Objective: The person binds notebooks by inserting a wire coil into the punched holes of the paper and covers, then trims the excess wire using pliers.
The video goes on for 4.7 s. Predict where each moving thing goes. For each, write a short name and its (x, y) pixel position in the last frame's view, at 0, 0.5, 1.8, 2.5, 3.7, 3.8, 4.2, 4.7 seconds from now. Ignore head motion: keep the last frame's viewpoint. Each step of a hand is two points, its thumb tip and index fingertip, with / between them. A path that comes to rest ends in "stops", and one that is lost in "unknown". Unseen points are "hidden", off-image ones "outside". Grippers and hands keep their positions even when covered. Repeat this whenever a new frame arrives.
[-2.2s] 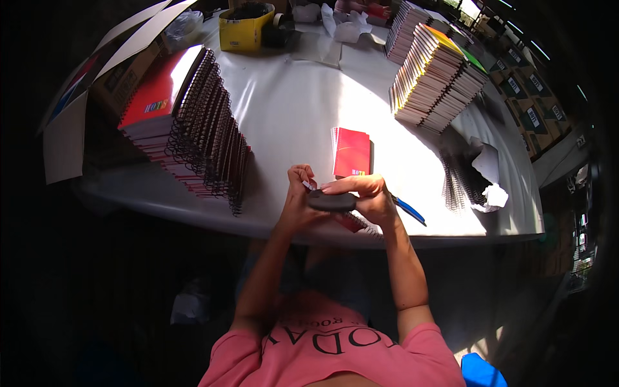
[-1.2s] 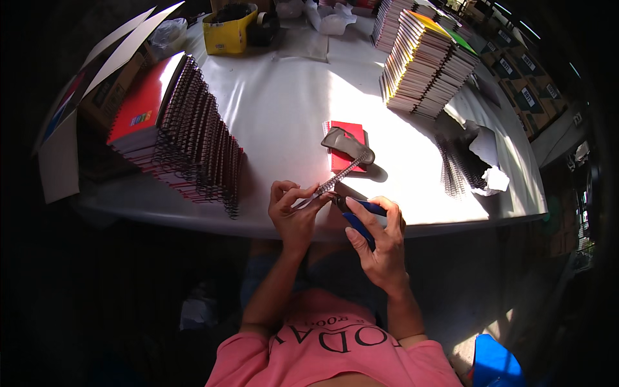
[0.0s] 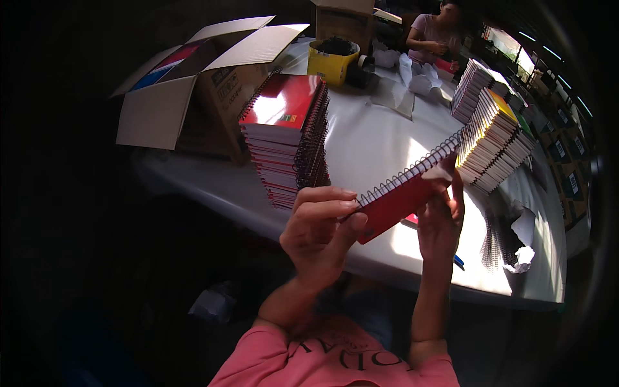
red notebook: (401, 198) (381, 49) (281, 99) stops
red notebook: (411, 219) (411, 219) (416, 206) (441, 190) (370, 230) (372, 232) (370, 232) (374, 227)
left hand: (359, 219)/(343, 204) (273, 137)/(229, 104) (387, 246)/(385, 211) (419, 223)/(411, 191) (398, 245)/(389, 225) (400, 245)/(389, 227) (398, 243)/(389, 230) (401, 244)/(387, 223)
right hand: (436, 199)/(451, 164) (389, 18)/outside (425, 202)/(430, 189) (450, 184)/(458, 184) (505, 230)/(507, 217) (506, 220)/(509, 202) (418, 241)/(418, 231) (415, 238)/(408, 225)

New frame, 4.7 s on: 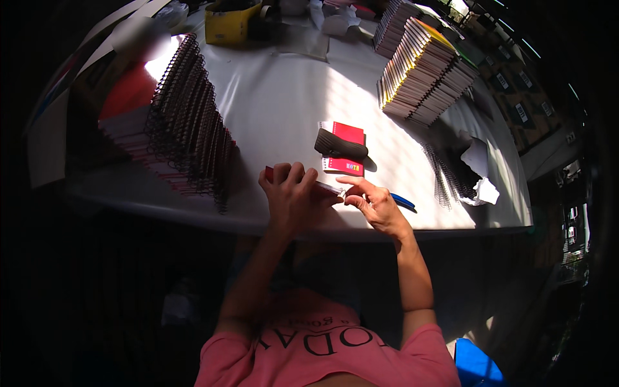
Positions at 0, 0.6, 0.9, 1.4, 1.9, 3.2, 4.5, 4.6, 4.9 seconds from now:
red notebook: (305, 185) (307, 187) (306, 187) (309, 192) (309, 193) (321, 198) (319, 164) (318, 164) (317, 175)
dark rubber pad: (340, 146) (340, 146) (340, 146) (361, 135) (343, 190) (314, 177) (330, 136) stops
blue-handled pliers: (401, 201) (401, 201) (401, 201) (401, 201) (401, 201) (401, 201) (340, 216) (342, 217) (358, 202)
black wire coil: (345, 194) (350, 200) (350, 202) (359, 216) (369, 214) (338, 202) (327, 165) (326, 165) (318, 164)
left hand: (336, 200)/(314, 180) (337, 203)/(316, 180) (332, 201)/(311, 182) (331, 205)/(309, 182) (327, 205)/(307, 184) (327, 202)/(292, 164) (312, 193)/(304, 190) (313, 193)/(305, 190) (301, 180)/(286, 167)
right hand: (350, 192)/(339, 179) (348, 193)/(342, 178) (345, 199)/(336, 187) (355, 151)/(352, 130) (351, 197)/(344, 186) (330, 182)/(319, 172) (330, 221)/(327, 199) (332, 221)/(326, 202) (355, 209)/(351, 195)

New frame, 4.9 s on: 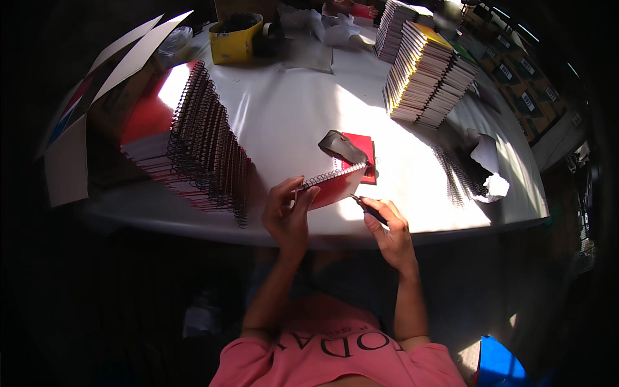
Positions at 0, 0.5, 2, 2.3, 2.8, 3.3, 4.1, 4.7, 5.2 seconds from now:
red notebook: (331, 186) (342, 182) (156, 101) stops
red notebook: (358, 157) (358, 157) (354, 169) (360, 170) (379, 179) (335, 201) (326, 199) stops
blue-handled pliers: (371, 210) (416, 210) stops
black wire coil: (332, 175) (339, 157) hidden hidden hidden hidden hidden hidden hidden
left hand: (316, 192)/(301, 180) (286, 209)/(282, 186) (349, 193)/(342, 161) (355, 197)/(339, 169) (366, 174)/(356, 152) (346, 213)/(337, 195) (355, 207)/(334, 193) (355, 206)/(338, 189) (360, 209)/(337, 191)
right hand: (370, 216)/(366, 203) (382, 168)/(383, 141) (369, 142)/(363, 138) (355, 153)/(359, 145) (400, 179)/(410, 165) (443, 168)/(449, 158) (375, 201)/(370, 191) (373, 209)/(359, 201) (367, 202)/(363, 199)

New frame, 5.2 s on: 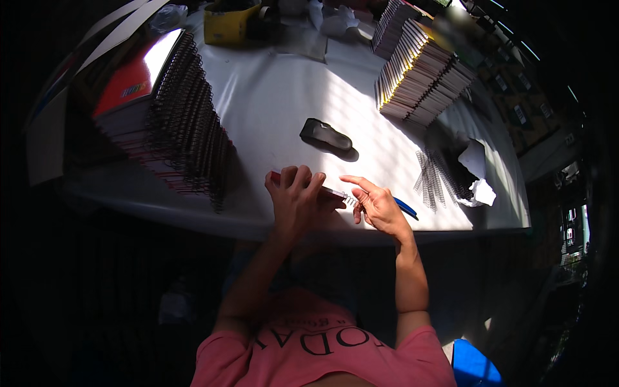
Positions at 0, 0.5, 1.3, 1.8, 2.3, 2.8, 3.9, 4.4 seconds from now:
red notebook: (308, 188) (312, 197) (313, 198) (313, 196) (314, 199) (321, 201) (323, 199) (312, 198)
dark rubber pad: (326, 136) (325, 136) (357, 192) (356, 218) (328, 194) (334, 183) (313, 160) (335, 153)
black wire coil: (352, 201) (360, 216) (350, 216) (327, 203) (366, 223) (344, 207) (330, 195) (325, 193)
left hand: (341, 201)/(319, 181) (329, 206)/(311, 187) (324, 206)/(306, 190) (332, 211)/(309, 191) (321, 199)/(300, 182) (321, 195)/(296, 170) (319, 193)/(294, 167) (301, 181)/(274, 150)
right hand: (349, 195)/(345, 191) (345, 155)/(341, 138) (364, 204)/(357, 193) (360, 204)/(346, 192) (345, 198)/(334, 189) (344, 194)/(332, 183) (340, 170)/(327, 160) (391, 215)/(400, 200)

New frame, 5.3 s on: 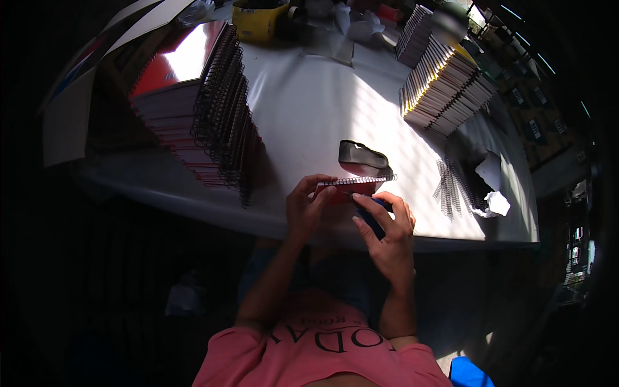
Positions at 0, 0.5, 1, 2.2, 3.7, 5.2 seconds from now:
red notebook: (346, 190) (339, 186) (338, 174) (344, 207) (147, 55) (208, 73)
blue-handled pliers: (368, 212) (358, 213) (341, 227) (405, 209) stops
black wire coil: (356, 180) (346, 177) (343, 172) (351, 190) (179, 58) (247, 69)
stack of red spiral notebooks: (200, 111) (200, 111) (200, 111) (200, 111) (200, 111) (214, 125)
left hand: (333, 187)/(327, 183) (334, 194)/(320, 194) (330, 190)/(316, 196) (275, 174)/(291, 180) (166, 104)/(132, 70) (233, 198)/(214, 163)
right hand: (356, 221)/(356, 197) (346, 224)/(344, 201) (349, 226)/(343, 206) (355, 214)/(364, 200) (173, 14)/(138, 15) (267, 151)/(253, 124)

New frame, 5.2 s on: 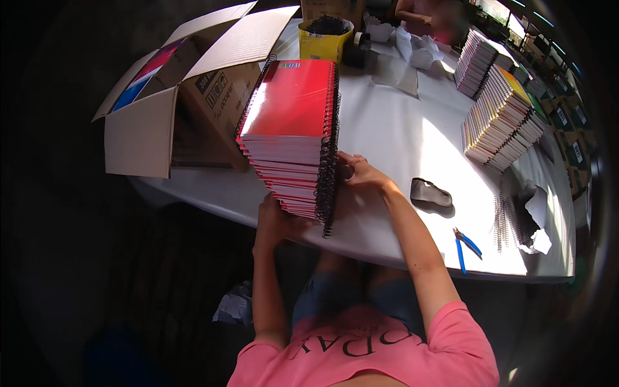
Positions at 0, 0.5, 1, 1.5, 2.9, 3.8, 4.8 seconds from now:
red notebook: (292, 99) (289, 108) (288, 97) (276, 103) (322, 86) (262, 110) (271, 112)
black wire coil: (331, 100) (314, 119) (302, 107) (280, 112) (335, 107) (263, 117) (269, 121)
stack of red spiral notebooks: (295, 150) (296, 155) (298, 152) (286, 155) (326, 150) (274, 161) (280, 160)
left hand: (313, 224)/(296, 189) (284, 216)/(286, 193) (275, 188)/(281, 177) (270, 182)/(278, 172) (278, 167)/(294, 158) unknown
right hand: (345, 180)/(332, 152) (343, 209)/(349, 184) (337, 221)/(349, 187) (332, 232)/(343, 186) (335, 214)/(360, 167) (309, 242)/(361, 182) (298, 240)/(357, 189)

